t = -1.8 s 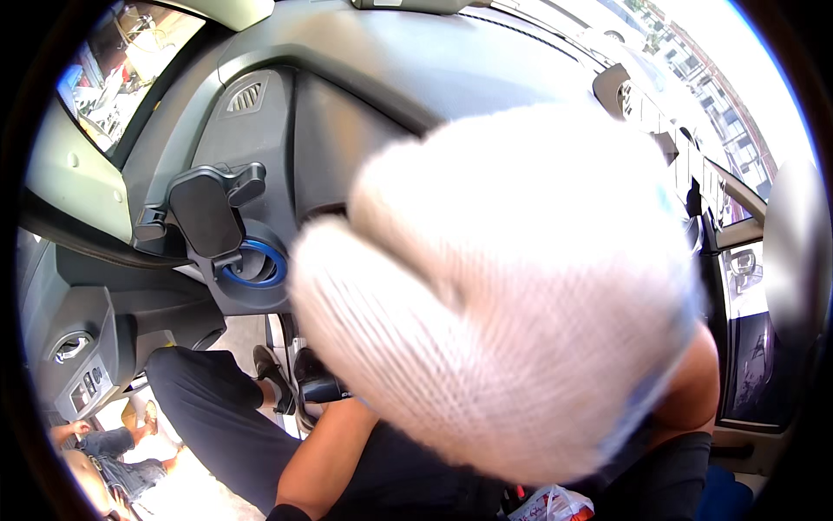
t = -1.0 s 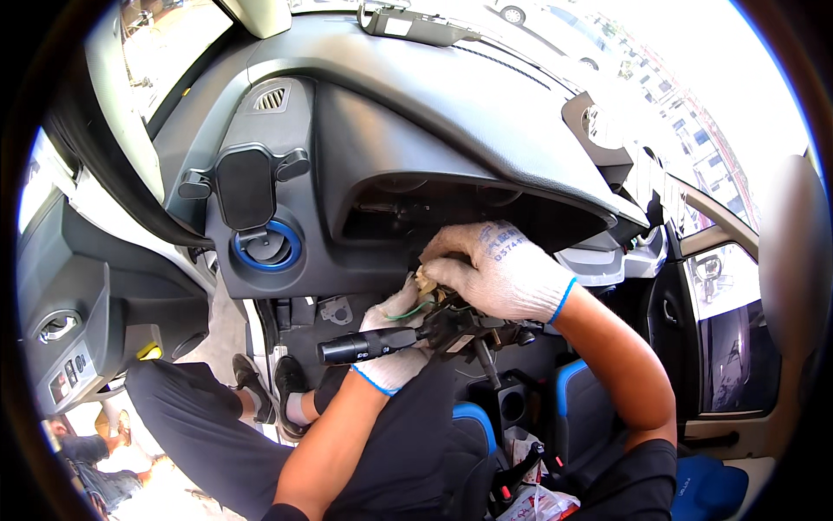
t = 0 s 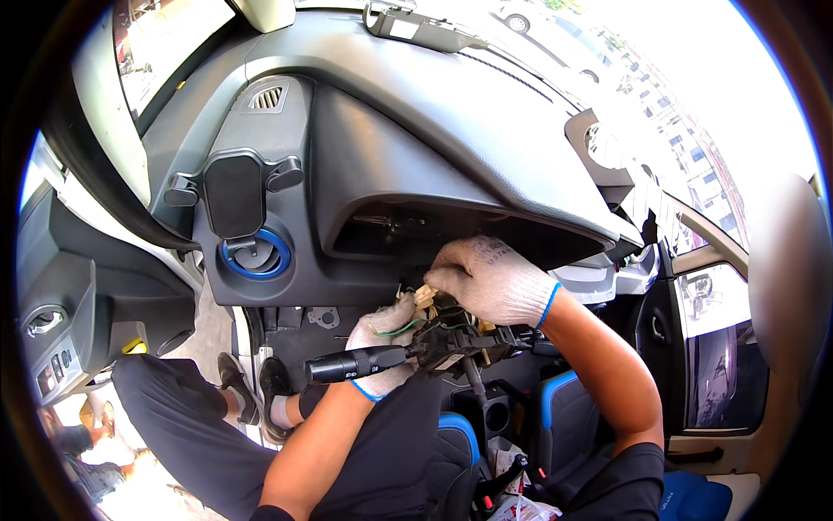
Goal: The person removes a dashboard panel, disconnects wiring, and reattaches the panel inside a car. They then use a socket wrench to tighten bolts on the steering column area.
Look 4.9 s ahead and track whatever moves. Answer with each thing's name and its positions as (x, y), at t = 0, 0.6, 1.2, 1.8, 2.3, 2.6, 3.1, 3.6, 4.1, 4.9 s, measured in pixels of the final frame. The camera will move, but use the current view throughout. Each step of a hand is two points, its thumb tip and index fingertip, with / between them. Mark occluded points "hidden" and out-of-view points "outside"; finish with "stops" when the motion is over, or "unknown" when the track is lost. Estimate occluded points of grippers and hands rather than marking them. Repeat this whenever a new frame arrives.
cream wiring connector: (426, 296) (427, 302) (429, 291) (431, 299) (416, 292) (409, 306) (399, 300) (417, 296) stops
left hand: (402, 294)/(433, 296) (410, 300)/(425, 303) (424, 307)/(406, 308) (430, 308)/(419, 290) (418, 329)/(423, 304) (400, 326)/(393, 310) (398, 307)/(391, 295) (398, 309)/(401, 295) (401, 313)/(402, 297) (401, 315)/(407, 300)
right hand: (432, 278)/(440, 277) (437, 286)/(443, 283) (445, 287)/(438, 279) (440, 295)/(434, 286) (436, 278)/(432, 260) (406, 320)/(395, 292) (411, 296)/(408, 289) (431, 304)/(433, 290) (438, 311)/(436, 299) (445, 312)/(434, 303)

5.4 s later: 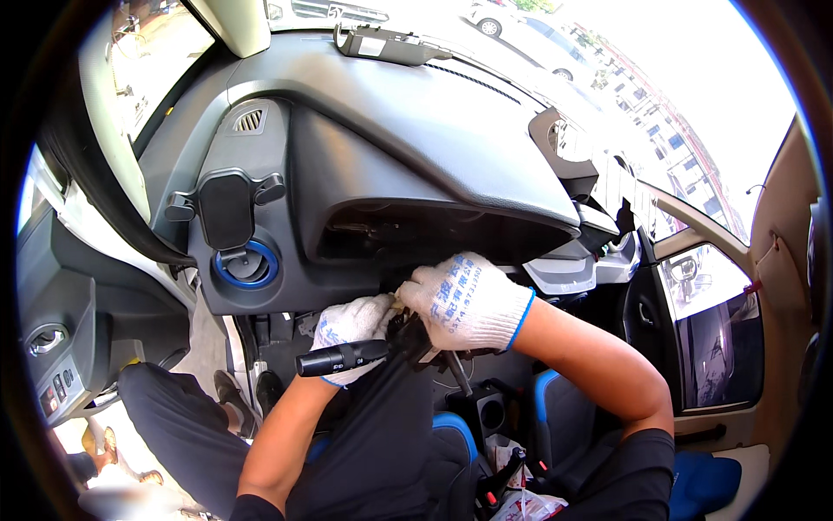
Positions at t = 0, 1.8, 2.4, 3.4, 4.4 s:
left hand: (387, 316)/(391, 298) (317, 319)/(318, 270) (323, 328)/(323, 293) (190, 391)/(179, 344) (134, 389)/(121, 366)
right hand: (424, 336)/(415, 298) (487, 343)/(491, 329) (470, 316)/(469, 300) (457, 296)/(450, 303) (478, 364)/(483, 374)

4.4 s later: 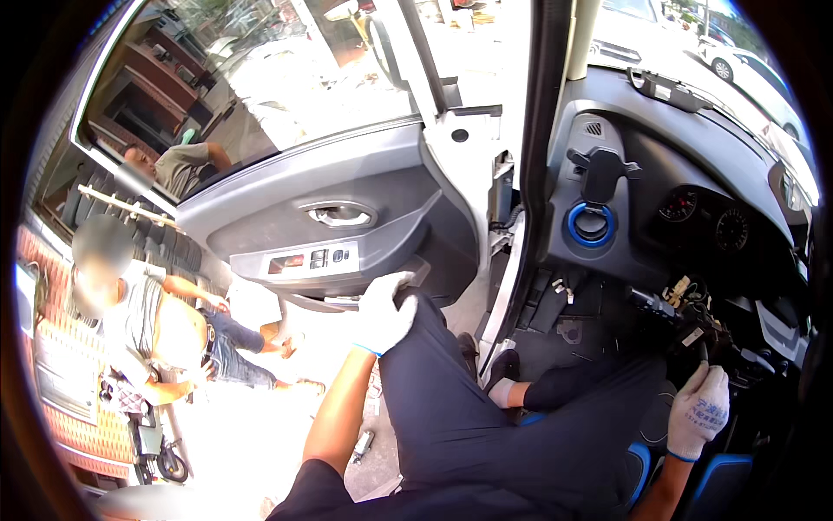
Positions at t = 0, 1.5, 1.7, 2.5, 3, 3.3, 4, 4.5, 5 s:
left hand: (406, 299)/(403, 278) (310, 277)/(301, 257) (309, 279)/(299, 256) (319, 290)/(300, 266) (317, 287)/(299, 263) (318, 286)/(300, 263) (317, 287)/(300, 264) (319, 287)/(306, 258) (312, 289)/(301, 260)
right hand: (707, 362)/(707, 375) (691, 355)/(691, 373) (691, 355)/(690, 370) (696, 357)/(693, 371) (694, 355)/(692, 370) (695, 355)/(691, 372) (696, 356)/(693, 371) (696, 356)/(693, 373) (772, 298)/(777, 312)

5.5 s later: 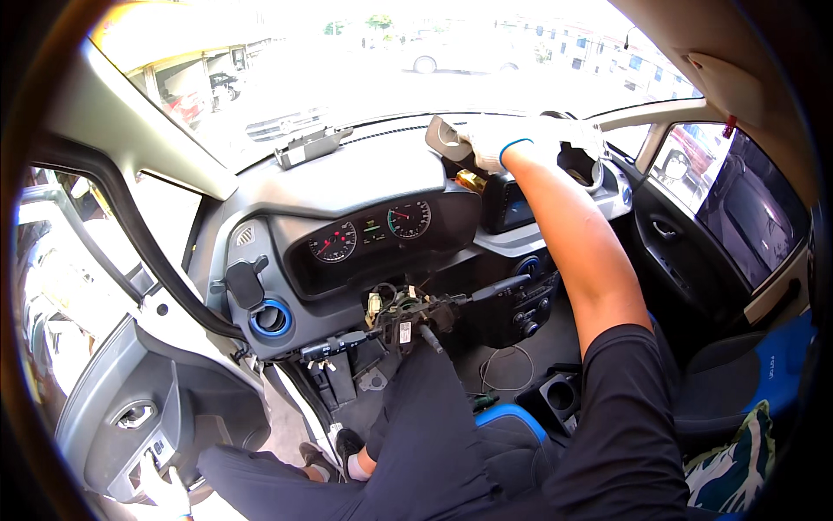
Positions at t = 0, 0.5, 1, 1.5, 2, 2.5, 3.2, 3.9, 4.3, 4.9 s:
dark plastic steering column cover: (453, 141) (517, 123) (575, 227) (511, 128) (507, 146) (539, 198) (403, 449) (363, 434) (373, 421) (430, 381)
left hand: (168, 475)/(144, 454) (168, 468)/(146, 450) (206, 456)/(177, 434) (291, 437)/(254, 397) (269, 449)/(247, 413) (298, 433)/(331, 395) (361, 463)/(366, 440) (316, 416)/(319, 404) (330, 392)/(333, 383) (376, 329)/(395, 329)
right hand: (487, 152)/(472, 133) (557, 109)/(543, 91) (633, 278)/(657, 277) (554, 168)/(547, 145) (568, 139)/(543, 130) (611, 243)/(616, 238) (493, 448)/(470, 440) (460, 295)/(451, 297) (485, 286)/(479, 292) (529, 442)/(539, 443)

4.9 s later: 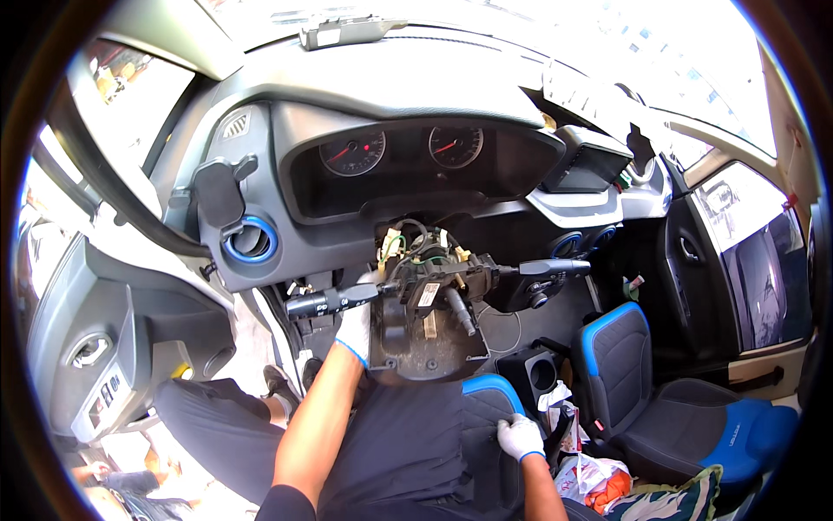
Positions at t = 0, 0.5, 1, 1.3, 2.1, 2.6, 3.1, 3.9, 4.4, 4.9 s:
dark plastic steering column cover: (427, 341) (440, 333) (448, 312) (439, 328) (423, 321) (391, 349) (402, 352) (415, 357) (436, 355) (469, 329)
left hand: (377, 267)/(400, 272) (385, 260)/(414, 259) (394, 271)/(422, 264) (374, 277)/(401, 263) (349, 270)/(371, 259) (329, 299)/(346, 293) (322, 293)/(345, 284) (335, 295)/(355, 285) (343, 291)/(357, 277) (384, 267)/(402, 257)
right hand: (504, 420)/(513, 421) (460, 353)/(507, 298) (474, 310)/(491, 287) (468, 326)/(491, 295) (467, 261)/(453, 267) (428, 266)/(413, 258) (437, 270)/(427, 257) (443, 279)/(434, 266) (449, 292)/(436, 280) (461, 289)/(466, 265)

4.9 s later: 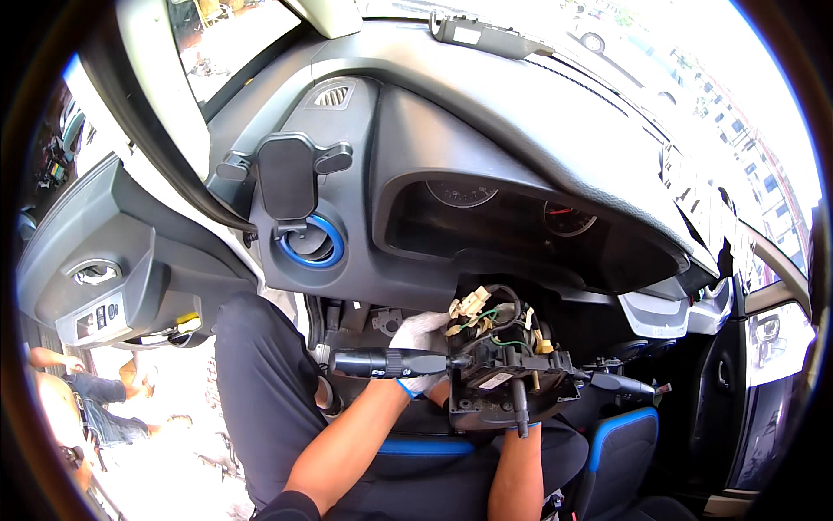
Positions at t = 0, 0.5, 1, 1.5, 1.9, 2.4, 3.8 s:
dark plastic steering column cover: (505, 404) (518, 399) (513, 398) (510, 403) (500, 399) (503, 397) (486, 409)
left hand: (446, 314)/(468, 309) (454, 305)/(480, 301) (460, 298)/(463, 296) (454, 312)/(447, 298) (449, 308)/(448, 287) (440, 306)/(450, 296) (437, 297)/(458, 293)
right hand: (511, 357)/(525, 335) (503, 355)/(515, 336) (507, 355)/(518, 340) (505, 354)/(514, 334) (496, 354)/(508, 336) (504, 351)/(525, 331) (533, 362)/(519, 342)

